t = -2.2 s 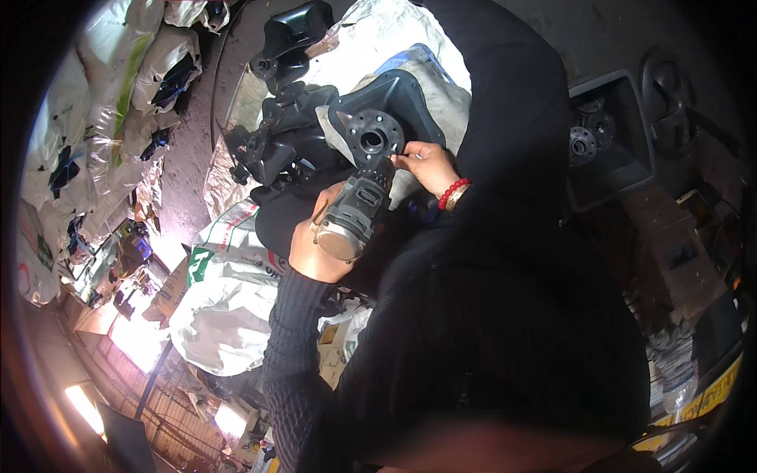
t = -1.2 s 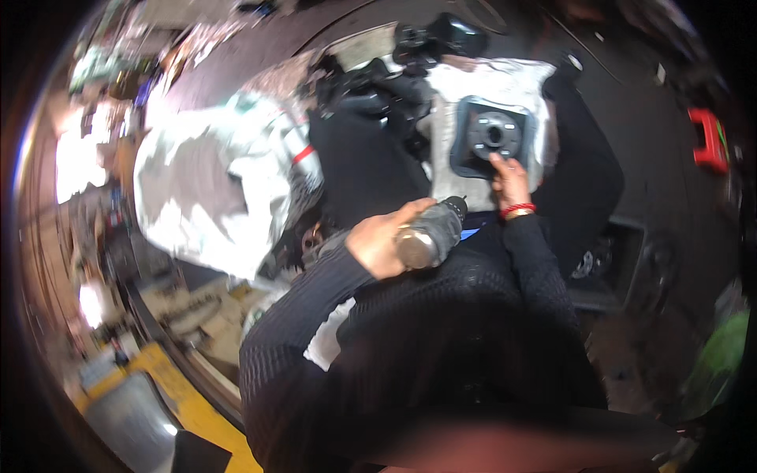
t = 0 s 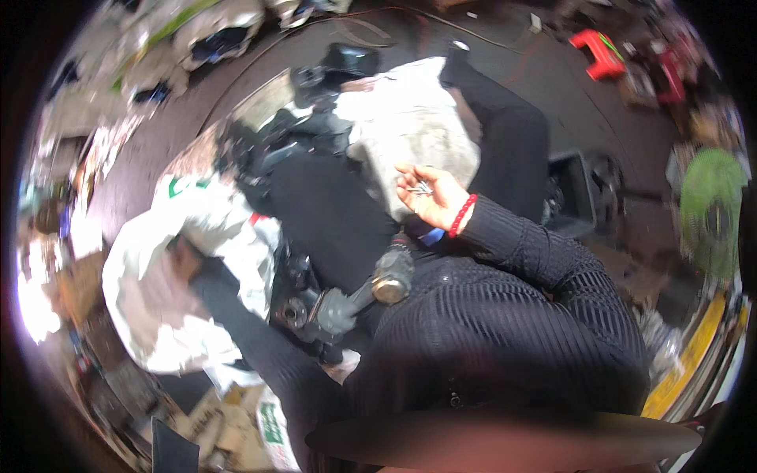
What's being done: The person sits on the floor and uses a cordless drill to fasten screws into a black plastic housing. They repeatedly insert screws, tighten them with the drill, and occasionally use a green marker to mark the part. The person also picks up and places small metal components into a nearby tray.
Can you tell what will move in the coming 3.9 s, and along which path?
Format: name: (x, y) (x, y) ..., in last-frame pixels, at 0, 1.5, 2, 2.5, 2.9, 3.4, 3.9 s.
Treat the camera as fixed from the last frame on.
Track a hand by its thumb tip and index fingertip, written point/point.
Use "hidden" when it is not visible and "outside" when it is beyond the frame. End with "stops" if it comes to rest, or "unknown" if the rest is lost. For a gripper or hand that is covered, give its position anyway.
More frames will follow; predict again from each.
grey cordless drill: (384, 278) (369, 278) (376, 281) (335, 255) (354, 225) (328, 194) (342, 231)
round black flange with holes: hidden (485, 136) (424, 147) stops
handful of silver screws: (420, 189) hidden hidden (464, 135) (471, 168) (465, 183) (461, 178)
left hand: (172, 258)/(164, 259) (372, 297)/(370, 251) (376, 294)/(367, 247) (389, 265)/(356, 212) (425, 238)/(413, 185) (402, 224)/(390, 179) (406, 245)/(385, 183)
right hand: (413, 164)/(394, 166) (495, 138)/(501, 115) (428, 143)/(433, 125) (461, 116)/(439, 113) (475, 145)/(449, 138) (461, 153)/(443, 149) (452, 156)/(435, 155)

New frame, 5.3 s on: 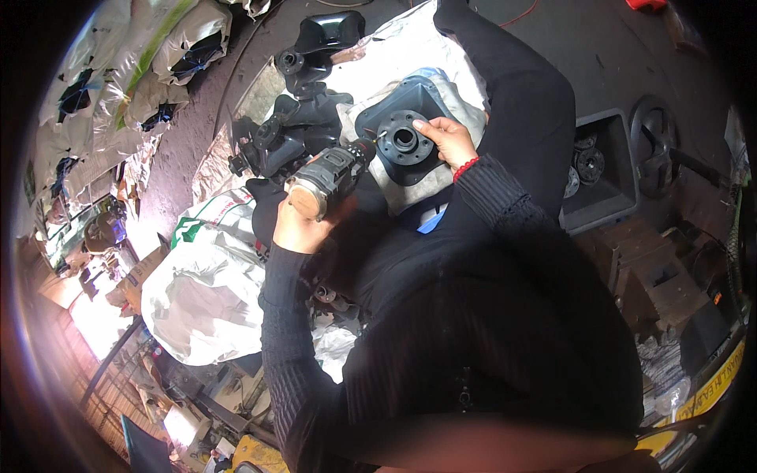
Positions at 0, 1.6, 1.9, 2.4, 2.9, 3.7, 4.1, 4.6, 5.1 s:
grey cordless drill: (326, 177) (336, 163) (310, 191) (360, 225) (363, 224) (333, 210) (349, 192) (367, 194) (363, 212)
handful of silver screws: hidden hidden (446, 119) (454, 158) (442, 163) hidden hidden hidden hidden
left hand: (345, 205)/(327, 169) (344, 193)/(332, 170) (342, 220)/(331, 189) (387, 245)/(378, 214) (386, 243)/(382, 215) (348, 230)/(340, 197) (345, 230)/(342, 186) (369, 215)/(366, 167) (371, 238)/(367, 198)
right hand: (415, 123)/(421, 131) (412, 128)/(422, 135) (425, 115)/(427, 117) (452, 132)/(431, 119) (440, 129)/(424, 127) (440, 133)/(436, 135) (429, 133)/(426, 136) (427, 128)/(427, 139) (430, 125)/(428, 125)

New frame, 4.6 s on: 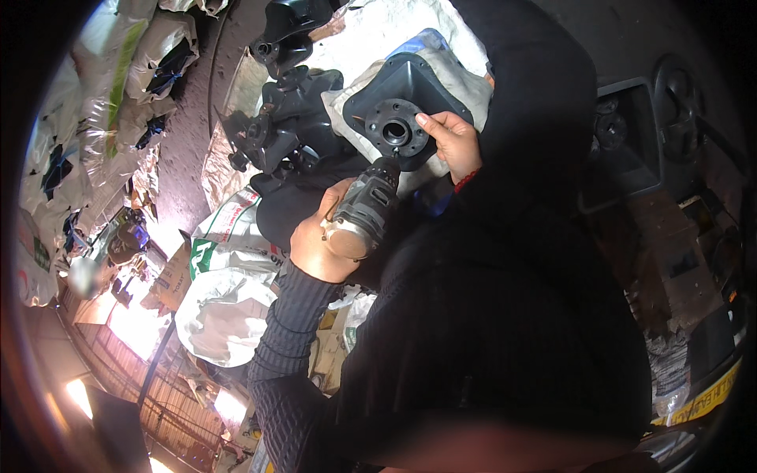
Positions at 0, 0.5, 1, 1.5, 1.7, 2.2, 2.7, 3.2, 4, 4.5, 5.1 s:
grey cordless drill: (361, 210) (358, 233) (381, 252) (375, 249) (383, 254) (368, 237) (345, 205) (374, 196) (351, 203) (362, 247) (354, 248)
black plastic horn housing: (405, 110) (398, 113) (401, 105) (401, 105) (401, 105) (401, 105) (401, 105) (405, 105) (404, 104) (402, 126) (402, 126)
handful of silver screws: hidden hidden (454, 166) (444, 165) (442, 161) (441, 151) hidden hidden (436, 133) (442, 173) (443, 182)
left hand: (367, 230)/(354, 182) (371, 256)/(360, 220) (400, 264)/(390, 241) (394, 260)/(384, 234) (394, 262)/(387, 236) (383, 251)/(377, 222) (367, 233)/(353, 198) (372, 221)/(369, 172) (374, 240)/(365, 199) (384, 270)/(376, 244) (375, 274)/(366, 249)
right hand: (421, 114)/(423, 126) (424, 108)/(424, 106) (456, 144)/(430, 127) (443, 142)/(425, 131) (440, 139)/(423, 129) (443, 131)/(420, 124) (443, 134)/(431, 130) (408, 147)/(410, 148) (415, 138)/(416, 133) (449, 177)/(419, 147) (447, 184)/(410, 155)

